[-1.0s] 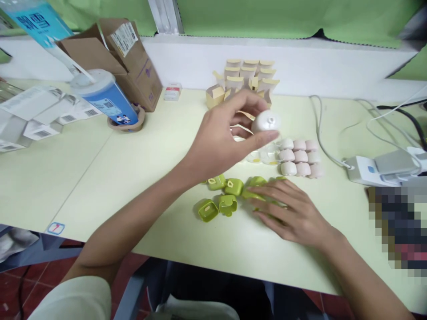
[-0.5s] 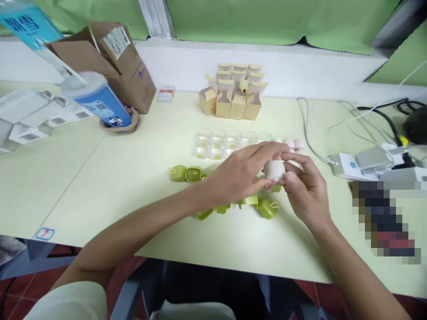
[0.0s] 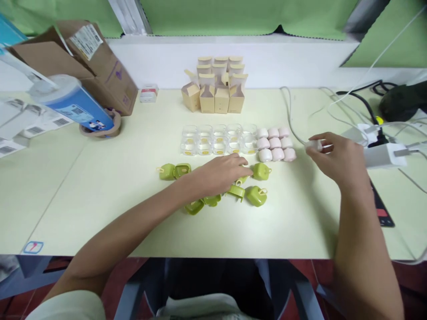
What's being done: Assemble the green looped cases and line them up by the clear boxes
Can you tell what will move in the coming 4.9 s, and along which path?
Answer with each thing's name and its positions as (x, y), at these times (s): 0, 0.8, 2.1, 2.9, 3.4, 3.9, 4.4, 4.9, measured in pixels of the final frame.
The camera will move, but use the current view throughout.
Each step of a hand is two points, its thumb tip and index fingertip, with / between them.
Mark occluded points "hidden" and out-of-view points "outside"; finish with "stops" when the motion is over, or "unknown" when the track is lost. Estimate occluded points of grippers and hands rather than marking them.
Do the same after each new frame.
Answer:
white rounded case: (315, 146) (293, 168) (298, 177) stops
green case shell: (167, 172) hidden (219, 219) (231, 226) (238, 231) (240, 229) (165, 163) (171, 162)
yellow loop: (160, 169) hidden hidden hidden hidden hidden (279, 198) hidden
left hand: (224, 170)/(245, 178) (229, 170)/(236, 165) (231, 262)/(230, 211) (242, 253)/(240, 212) (247, 258)/(246, 217) (250, 253)/(248, 214) (170, 171)/(167, 155) (172, 167)/(172, 154)
right hand: (310, 147)/(308, 142) (287, 172)/(297, 165) (224, 230)/(220, 232) (239, 234)/(238, 237) (242, 237)/(241, 239) (248, 230)/(250, 238) (294, 201)/(291, 200) (203, 179)/(202, 177)

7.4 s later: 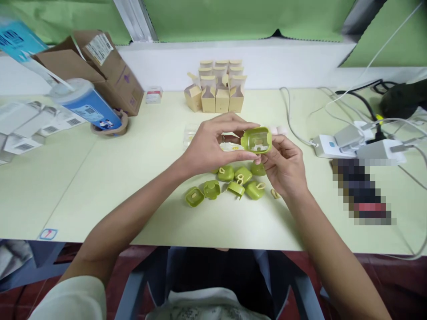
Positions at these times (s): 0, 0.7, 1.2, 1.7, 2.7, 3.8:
green case shell: (256, 140) (250, 148) (246, 151) (243, 151) (184, 176) (192, 171)
yellow loop: (257, 142) (253, 149) (245, 152) (243, 153) (315, 172) (280, 189)
left hand: (262, 161)/(264, 132) (256, 161)/(259, 143) (251, 155)/(254, 150) (251, 159)/(250, 151) (183, 180)/(188, 165) (194, 163)/(200, 152)
right hand: (263, 148)/(264, 144) (250, 153)/(260, 150) (258, 143)/(256, 138) (251, 149)/(256, 138) (311, 177)/(311, 169) (280, 190)/(277, 183)

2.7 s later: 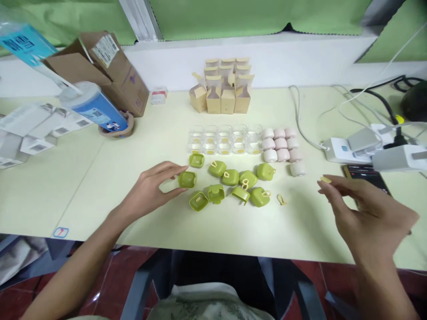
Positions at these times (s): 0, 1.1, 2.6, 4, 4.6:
green case shell: (187, 180) (196, 173) stops
green case shell: (217, 169) (217, 169) (236, 128) (224, 142) (222, 149)
yellow loop: (326, 180) (286, 195) stops
yellow loop: (214, 164) (214, 164) hidden (261, 124) (277, 195)
left hand: (186, 183)/(192, 169) (198, 165)/(204, 154) (245, 150)/(241, 115) (225, 155)/(226, 136) (224, 163)/(222, 148)
right hand: (320, 184)/(321, 176) (287, 196)/(284, 188) (237, 127)/(231, 127) (268, 134)/(271, 126) (279, 165)/(278, 166)

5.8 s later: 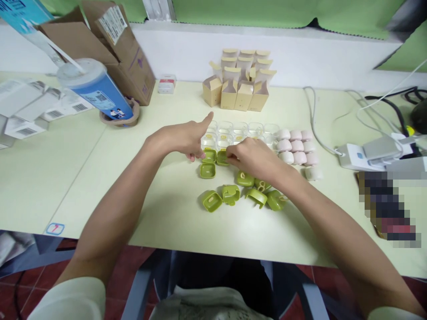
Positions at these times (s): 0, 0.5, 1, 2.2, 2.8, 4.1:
green case shell: (230, 194) (230, 194) hidden (259, 135) (251, 131) (245, 156)
yellow loop: hidden hidden hidden (244, 137) (314, 139) (303, 200)
left hand: (204, 158)/(210, 113) (203, 148)/(212, 120) (241, 121)/(249, 106) (263, 153)/(266, 123) (252, 144)/(252, 120) (217, 156)/(214, 115)

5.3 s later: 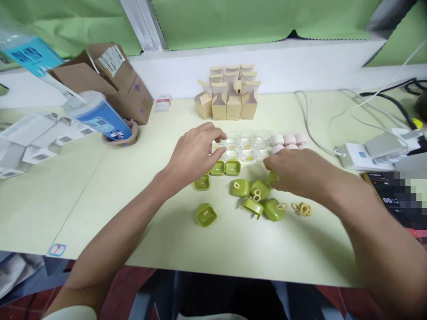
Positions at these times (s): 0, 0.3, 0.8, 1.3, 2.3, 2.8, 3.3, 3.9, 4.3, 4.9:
green case shell: (260, 189) (260, 189) (260, 189) (260, 189) (260, 189) (260, 189) (260, 189) (260, 189) (262, 193) (240, 145)
green case shell: (262, 165) (257, 156) (249, 157) (246, 164) (252, 166) (250, 167) stops
yellow loop: hidden hidden hidden hidden (220, 154) (220, 153) (231, 152) (292, 192) (292, 195) (292, 200)
left hand: (226, 149)/(228, 145) (253, 156)/(254, 156) (246, 154)/(246, 162) (248, 165)/(239, 165) (219, 151)/(216, 157) (219, 152)/(217, 157) (233, 153)/(230, 153) (235, 173)/(234, 173) (229, 168)/(230, 172) (242, 153)/(259, 130)

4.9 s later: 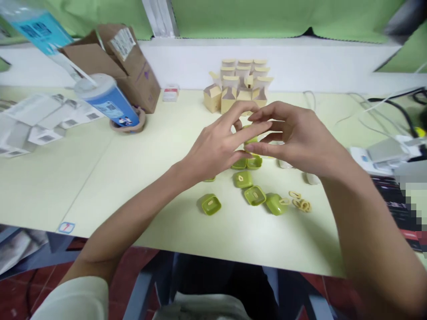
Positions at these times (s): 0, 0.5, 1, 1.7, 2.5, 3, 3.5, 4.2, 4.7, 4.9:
green case shell: (243, 180) (243, 180) (243, 180) (243, 180) (243, 180) (243, 180) (243, 180) (245, 179) (243, 192) (249, 195)
green case shell: (251, 138) (253, 131) (250, 133) (256, 136) (248, 139) (274, 154) (270, 163) stops
green case shell: (211, 204) (211, 204) (211, 204) (211, 204) (211, 204) (211, 204) (211, 204) (211, 204) (216, 207) (234, 214)
green case shell: (254, 196) (254, 196) (254, 196) (254, 196) (254, 196) (254, 196) (254, 196) (254, 196) (266, 205) (268, 211)
yellow loop: hidden hidden (237, 140) (268, 137) (300, 184) (300, 205) hidden hidden hidden hidden
left hand: (251, 146)/(271, 124) (252, 143)/(260, 116) (256, 154)/(257, 114) (263, 159)/(261, 124) (252, 155)/(254, 130) (228, 147)/(226, 137) (206, 157)/(203, 154) (201, 152)/(200, 153) (222, 213)/(225, 190) (241, 225)/(241, 192)
right hand: (247, 140)/(247, 123) (250, 133)/(248, 137) (250, 138)/(253, 145) (262, 140)/(258, 136) (297, 184)/(298, 190) (277, 164)/(273, 165) (275, 167)/(271, 171) (241, 205)/(238, 182) (243, 207)/(234, 203) (240, 207)/(235, 208)

